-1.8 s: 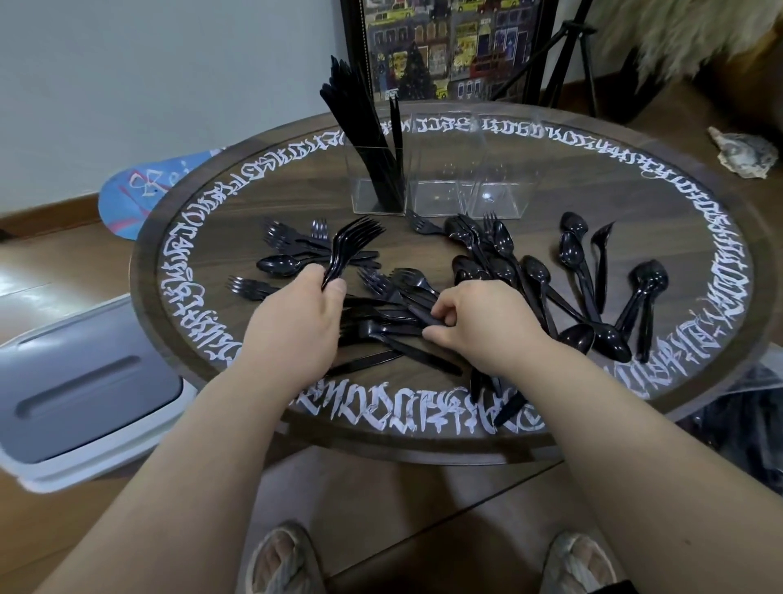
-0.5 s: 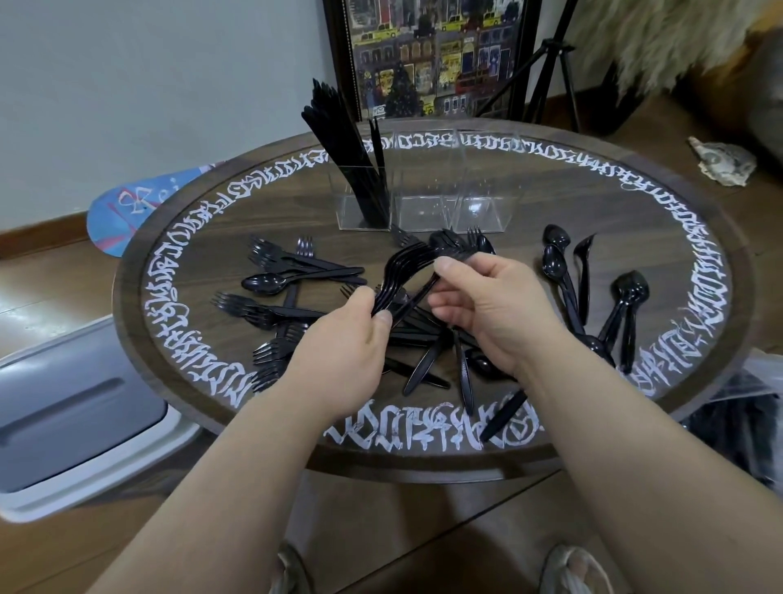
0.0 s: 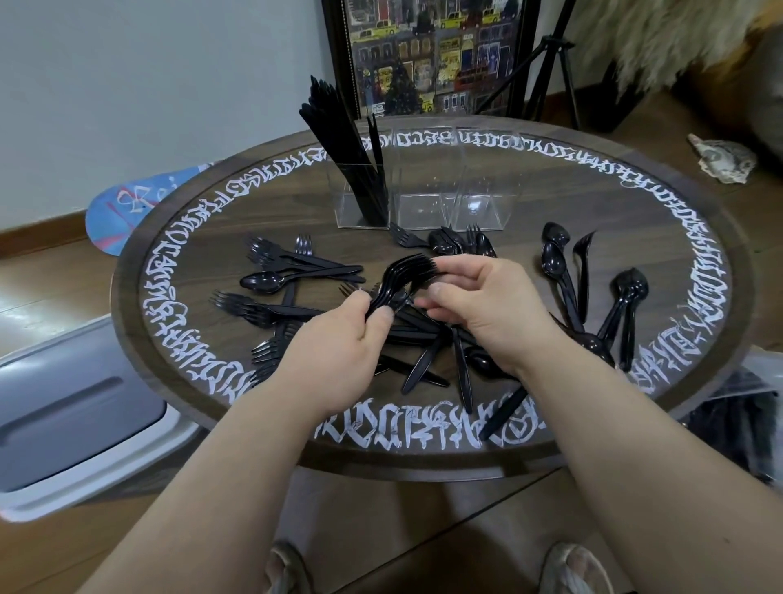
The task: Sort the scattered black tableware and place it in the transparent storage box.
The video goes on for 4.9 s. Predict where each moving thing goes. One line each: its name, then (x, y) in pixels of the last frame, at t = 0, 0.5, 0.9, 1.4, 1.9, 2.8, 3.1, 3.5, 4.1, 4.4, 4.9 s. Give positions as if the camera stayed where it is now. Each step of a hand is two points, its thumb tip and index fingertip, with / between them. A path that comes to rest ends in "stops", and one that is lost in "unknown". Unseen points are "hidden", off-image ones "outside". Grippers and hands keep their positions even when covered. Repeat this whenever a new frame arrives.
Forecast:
bunch of black plastic forks: (389, 284) (408, 288) (430, 276) (463, 137) (426, 127) (418, 153) (431, 164) stops
black plastic fork: (401, 289) (412, 291) (434, 279) hidden hidden hidden hidden hidden hidden hidden hidden
black plastic fork: (418, 242) (418, 242) (418, 242) (418, 242) (418, 242) (418, 242) (418, 242) (418, 242) (394, 267) (368, 231) (309, 250)
left hand: (387, 301)/(368, 328) (403, 306)/(389, 330) (420, 295)/(422, 298) (422, 175)/(422, 145) (381, 185)/(398, 146) (382, 190)/(399, 144) (370, 220)/(388, 183) (367, 276)/(366, 234) (339, 289)/(337, 256) (310, 294)/(301, 259) (266, 282)/(250, 263)
right hand: (427, 289)/(420, 267) (442, 273)/(439, 249) (449, 265)/(452, 258) (506, 94)/(499, 80) (428, 84)/(419, 76) (415, 133)/(435, 77) (449, 165)/(452, 135) (415, 251)/(414, 241) (398, 256)/(390, 254) (368, 229)/(368, 223) (294, 286)/(313, 258)

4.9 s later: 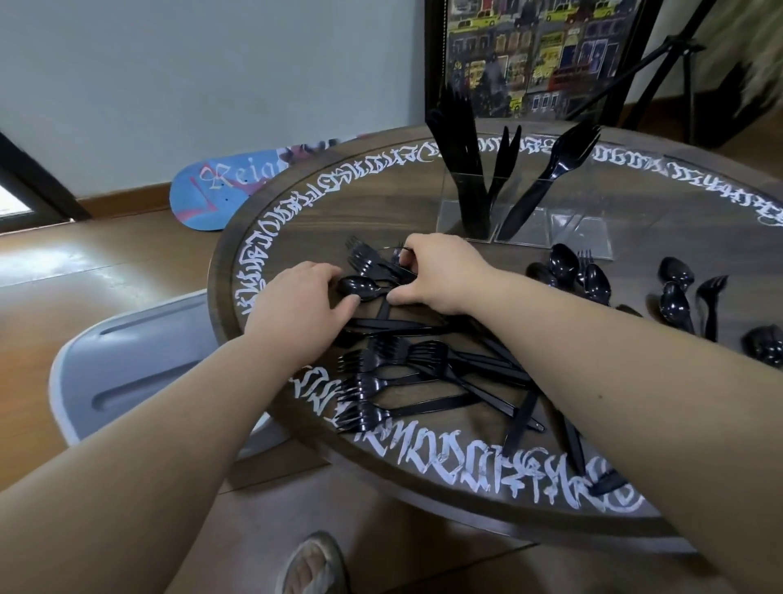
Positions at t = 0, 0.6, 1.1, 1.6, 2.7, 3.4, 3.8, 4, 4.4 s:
black plastic fork: (404, 260) (453, 260) (501, 257) (527, 316) (595, 277) (646, 323) (662, 308) (682, 299) (673, 303)
small bunch of black plastic forks: (389, 269) (448, 267) (502, 263) (547, 328) (581, 333) (601, 355) (610, 363) (607, 350) (597, 370)
black plastic fork: (385, 306) (385, 306) (427, 290) (435, 293) (504, 354) (610, 380) (651, 386) (633, 372) (621, 372)
black plastic spoon: (363, 288) (418, 275) (455, 279) (466, 320) stops
left hand: (357, 289)/(340, 265) (382, 292)/(375, 277) (404, 288)/(400, 292) (405, 296)/(405, 293) (467, 344)/(480, 342) (522, 357)/(552, 360) (558, 359)/(545, 367) (541, 351)/(529, 356) (514, 334)/(526, 367)
right hand: (383, 296)/(404, 267) (430, 301)/(444, 289) (474, 274)/(492, 291) (508, 351)/(528, 349) (535, 317)/(561, 314) (565, 349)/(599, 362) (575, 318)/(588, 336) (594, 311)/(617, 327) (599, 341)/(602, 333)

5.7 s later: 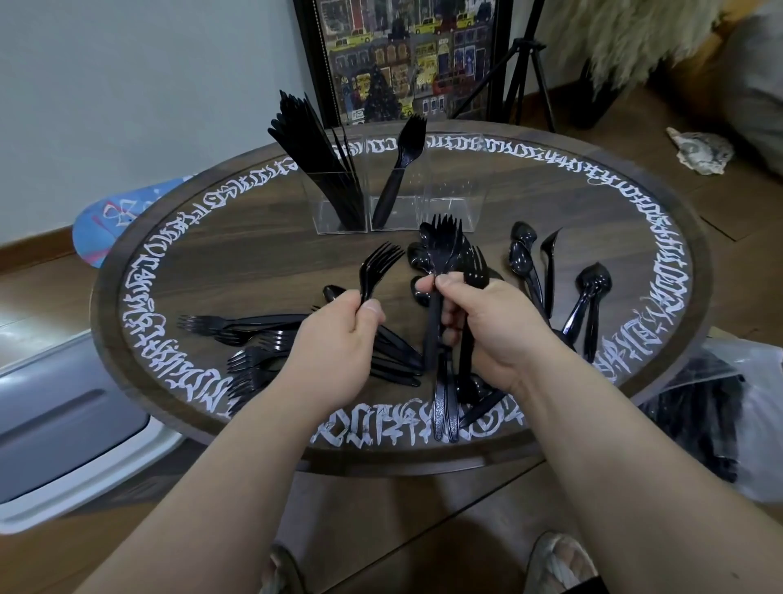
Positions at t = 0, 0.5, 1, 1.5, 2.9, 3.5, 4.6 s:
black plastic fork: (437, 288) (411, 305) (407, 313) (401, 291) hidden hidden hidden
small bunch of black plastic forks: (368, 284) (386, 303) (376, 289) (390, 295) (407, 309) (457, 149) (427, 123)
left hand: (369, 295)/(383, 320) (395, 315)/(385, 345) (378, 298)/(392, 327) (403, 298)/(402, 334) (415, 324)/(412, 334) (405, 180)/(401, 149) (362, 229)/(371, 176)
right hand: (436, 279)/(415, 288) (445, 265)/(443, 260) (450, 270)/(446, 266) (434, 267)/(435, 267) (429, 289)/(408, 263) (520, 117)/(508, 91) (455, 66)/(442, 64)

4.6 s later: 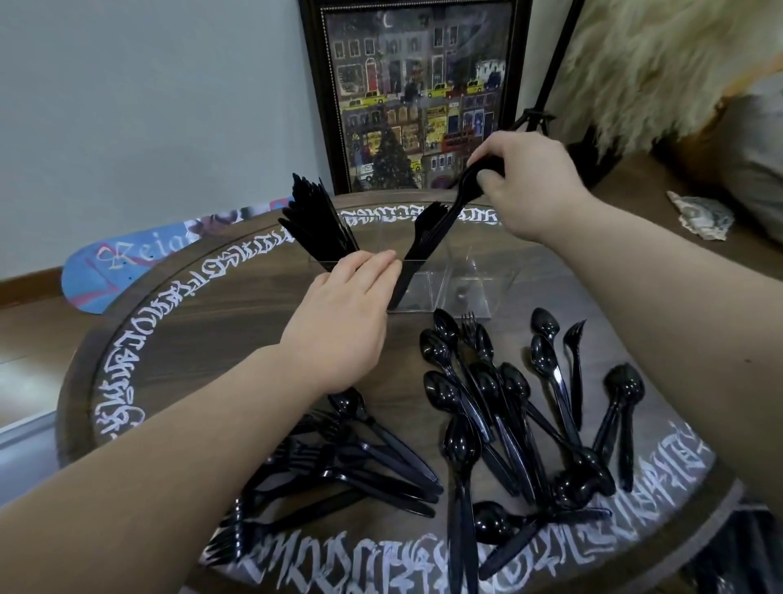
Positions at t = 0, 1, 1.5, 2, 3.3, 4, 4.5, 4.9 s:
small bunch of black plastic forks: (450, 217) (421, 238) (421, 250) stops
black plastic fork: (477, 343) (477, 343) (477, 343) (477, 343) (487, 367) (493, 392) (463, 387) (461, 390)
black plastic spoon: (437, 349) (437, 349) (437, 349) (437, 349) (392, 358) stops
left hand: (374, 319)/(387, 264) (371, 316)/(388, 265) (370, 320)/(387, 267) (380, 328)/(392, 272) (438, 439)/(425, 372) (508, 405)/(499, 388) (492, 393)/(499, 414) (477, 418)/(492, 418)
right hand: (483, 163)/(468, 157) (425, 217)/(416, 202) (422, 233)/(416, 207) (458, 253)/(464, 189) (498, 380)/(507, 391) (525, 439)/(533, 436) (615, 431)/(616, 396) (601, 421)/(600, 405)

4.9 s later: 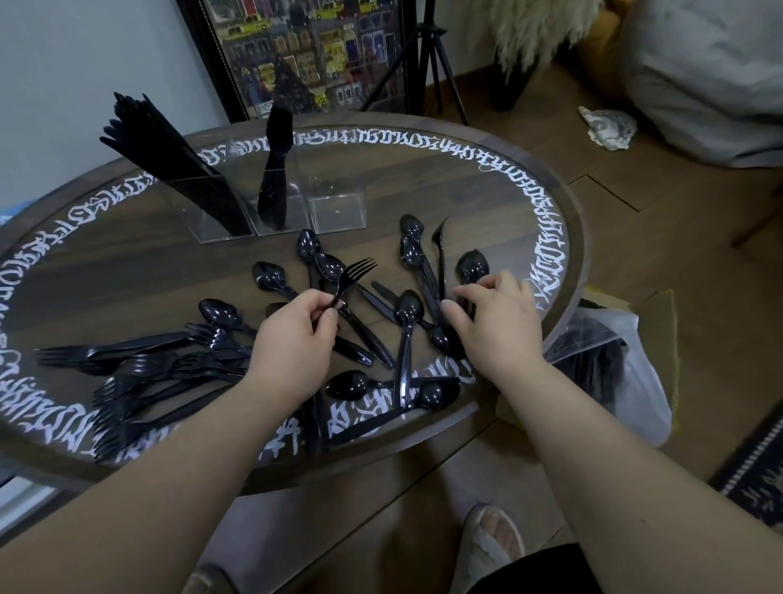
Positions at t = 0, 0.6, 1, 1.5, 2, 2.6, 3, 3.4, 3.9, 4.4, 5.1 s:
black plastic fork: (338, 294) (325, 289) (362, 276) (315, 283) (195, 335) (77, 362) (25, 372) (10, 380) outside outside (35, 366)
black plastic fork: (440, 261) (420, 251) (400, 296) (319, 283) (199, 335) (82, 361) (30, 370) (15, 379) (1, 376) outside (37, 365)
black plastic spoon: (221, 315) (221, 315) (221, 315) (221, 315) (221, 315) (230, 300) (245, 281) (244, 275) stops
black plastic spoon: (307, 331) (307, 331) (307, 331) (307, 331) (307, 331) (309, 322) (299, 318) hidden hidden hidden (327, 322)
black plastic fork: hidden hidden hidden hidden hidden hidden hidden (174, 350) (130, 340) (96, 341) (75, 353)
left hand: (331, 305)/(345, 304) (321, 299)/(339, 300) (387, 276)/(383, 294) (314, 295)/(328, 303) (209, 339)/(219, 361) (82, 372)/(111, 366) (34, 390)/(64, 373) (24, 398)/(46, 381) (3, 400)/(26, 385) outside/(27, 386) (30, 380)/(59, 371)
right hand: (445, 295)/(452, 285) (451, 283)/(447, 289) (403, 342)/(415, 339) (429, 376)/(428, 339) (375, 393)/(376, 348) (268, 396)/(274, 337) (231, 410)/(225, 341) (217, 368)/(232, 312) (151, 331)/(180, 323) (96, 327)/(115, 325) (160, 383)/(180, 365)

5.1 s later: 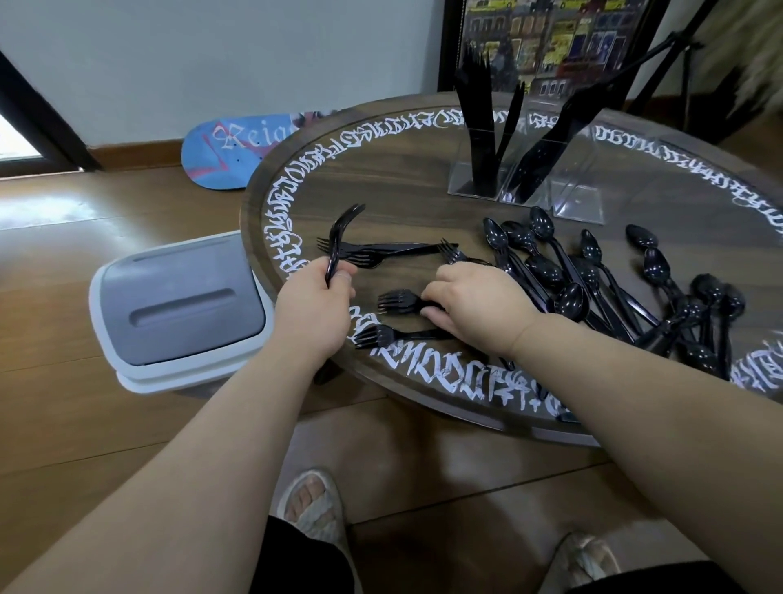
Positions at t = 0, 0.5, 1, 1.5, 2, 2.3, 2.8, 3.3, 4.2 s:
black plastic fork: (333, 255) (326, 248) (388, 251) (423, 248) (429, 256) (446, 256) (447, 262) (672, 84) (566, 149)
black plastic fork: (336, 255) (330, 248) (391, 251) (426, 248) (431, 256) (449, 256) (449, 262) (675, 85) (567, 149)
black plastic fork: (422, 303) (425, 256) (414, 278) (441, 281) (445, 277) (452, 260) (451, 265) (671, 90) (569, 151)
left hand: (338, 264)/(357, 265) (338, 261)/(355, 272) (404, 255)/(414, 279) (442, 257)/(453, 280) (426, 261)/(443, 288) (446, 261)/(454, 291) (452, 263)/(424, 296) (530, 173)/(536, 124) (503, 207)/(518, 153)
right hand: (418, 304)/(423, 295) (428, 260)/(418, 250) (413, 276)/(412, 277) (451, 248)/(451, 250) (468, 253)/(469, 242) (467, 250)/(482, 213) (496, 254)/(485, 245) (756, 48)/(749, 28) (615, 119)/(637, 73)

